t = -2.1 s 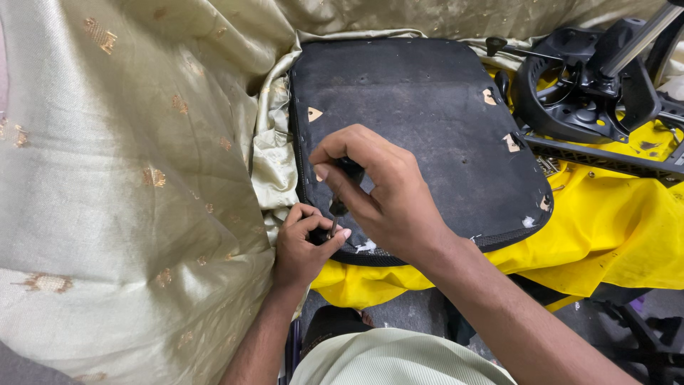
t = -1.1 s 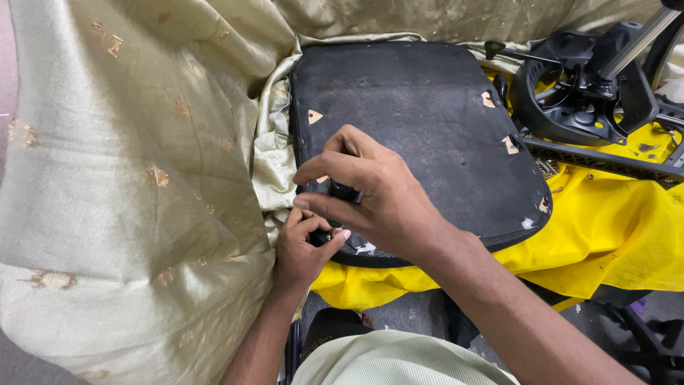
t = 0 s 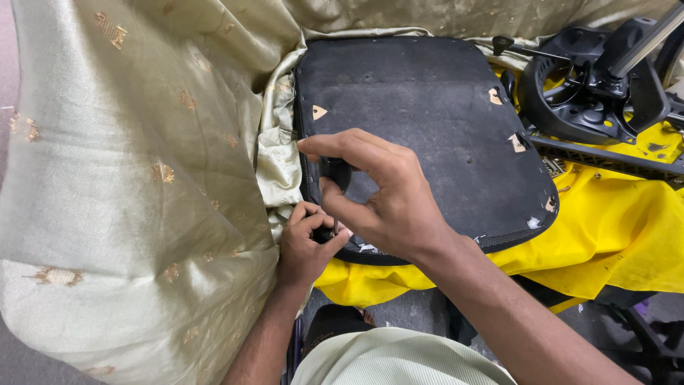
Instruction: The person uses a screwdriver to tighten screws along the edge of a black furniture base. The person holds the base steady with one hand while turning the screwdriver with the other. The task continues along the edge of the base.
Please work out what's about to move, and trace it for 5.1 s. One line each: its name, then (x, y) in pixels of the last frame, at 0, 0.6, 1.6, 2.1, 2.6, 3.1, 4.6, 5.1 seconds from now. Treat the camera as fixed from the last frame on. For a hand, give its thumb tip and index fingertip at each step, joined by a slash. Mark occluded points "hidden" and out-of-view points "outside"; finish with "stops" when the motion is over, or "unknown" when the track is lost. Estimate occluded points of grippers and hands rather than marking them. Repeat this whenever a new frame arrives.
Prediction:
black-handled screwdriver: (336, 182) (345, 174) (341, 178) (349, 188) (350, 185) (367, 173) (348, 175) (353, 172)
right hand: (322, 182)/(305, 144) (323, 173)/(321, 135) (323, 178)/(308, 136) (321, 179)/(305, 161) (328, 183)/(328, 177) (345, 178)/(365, 96) (331, 183)/(332, 125) (339, 177)/(342, 129)

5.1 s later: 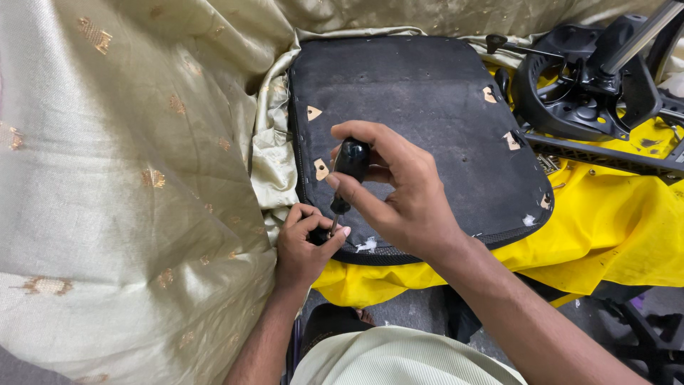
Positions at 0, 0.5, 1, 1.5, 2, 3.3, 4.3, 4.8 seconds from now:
right hand: (333, 181)/(335, 133) (320, 192)/(313, 148) (336, 175)/(327, 116) (324, 186)/(316, 129) (322, 185)/(316, 128) (337, 171)/(328, 125) (334, 179)/(345, 165) (338, 185)/(359, 141)

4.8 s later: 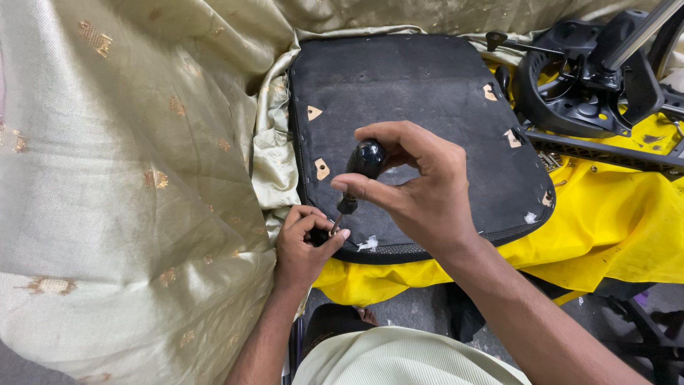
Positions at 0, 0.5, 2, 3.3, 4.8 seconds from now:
black-handled screwdriver: (358, 176) (356, 179) (360, 179) (363, 179) (344, 185)
right hand: (338, 181)/(358, 136) (337, 183)/(355, 145) (343, 183)/(359, 150) (348, 184)/(363, 150) (323, 181)/(304, 168)

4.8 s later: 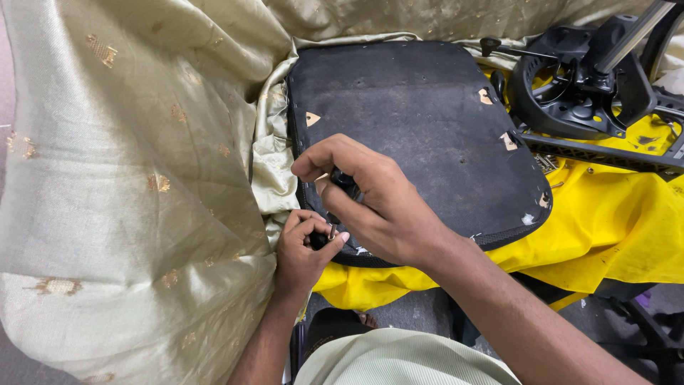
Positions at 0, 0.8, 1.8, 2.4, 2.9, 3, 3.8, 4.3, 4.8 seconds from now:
black-handled screwdriver: (343, 188) (346, 180) (344, 185) (334, 187) (333, 186) (336, 183) (360, 179) (371, 168) (369, 174)
right hand: (323, 184)/(303, 172) (324, 189)/(326, 119) (342, 197)/(347, 144) (314, 201)/(319, 150) (313, 192)/(324, 151) (321, 183)/(330, 144) (355, 179)/(357, 135) (366, 175)/(368, 130) (372, 180)/(370, 134)

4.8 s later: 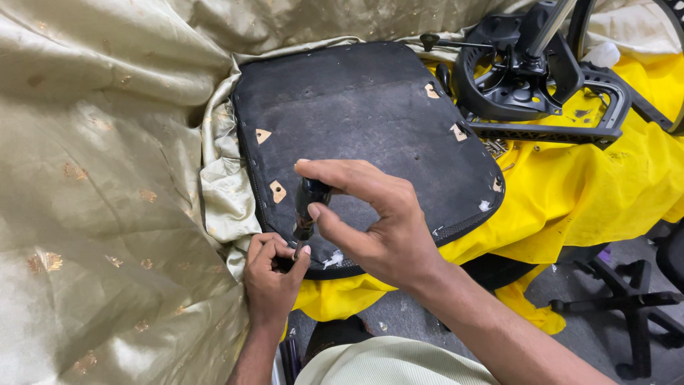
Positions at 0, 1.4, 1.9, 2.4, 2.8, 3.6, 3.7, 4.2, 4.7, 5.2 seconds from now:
black-handled screwdriver: (309, 207) (319, 215) (303, 222) (295, 227) (304, 221) (304, 231) (308, 234) (308, 240) (308, 198) (302, 175)
left hand: (306, 251)/(293, 258) (315, 254)/(301, 255) (315, 255)/(299, 256) (312, 256)/(300, 254) (314, 255)/(301, 254) (312, 258)/(298, 255) (312, 257)/(296, 253) (311, 254)/(297, 244) (314, 251)/(300, 252) (312, 250)/(298, 252)
right hand: (314, 212)/(302, 165) (304, 216)/(301, 176) (294, 231)/(283, 179) (283, 236)/(262, 189) (290, 237)/(284, 172) (283, 243)/(272, 190) (285, 247)/(270, 194) (288, 255)/(262, 206) (291, 209)/(277, 155) (284, 198)/(287, 145)

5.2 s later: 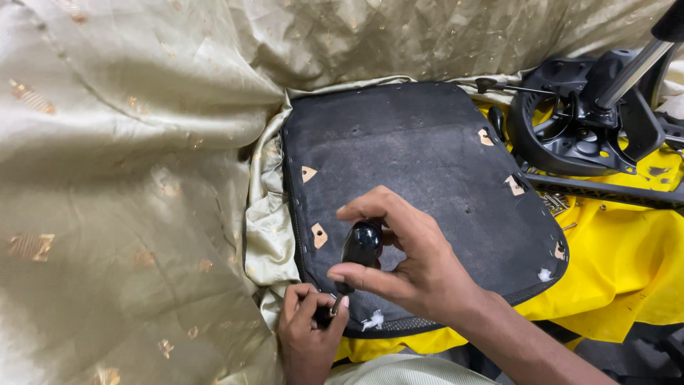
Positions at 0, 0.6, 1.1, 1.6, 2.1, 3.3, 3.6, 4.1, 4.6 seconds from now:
black-handled screwdriver: (358, 253) (353, 246) (349, 261) (336, 251) (326, 263) (337, 256) (341, 260) (343, 256) (338, 265)
left hand: (345, 302)/(330, 302) (352, 314)/(340, 303) (350, 309)/(328, 309) (353, 309)/(325, 306) (349, 300)/(330, 295) (352, 312)/(335, 299) (348, 304)/(327, 301) stops
right hand: (336, 276)/(346, 219) (346, 272)/(344, 218) (340, 288)/(337, 223) (329, 269)/(326, 220) (316, 287)/(300, 238) (333, 281)/(320, 215) (340, 285)/(318, 233) (346, 281)/(321, 232) (332, 289)/(312, 246)

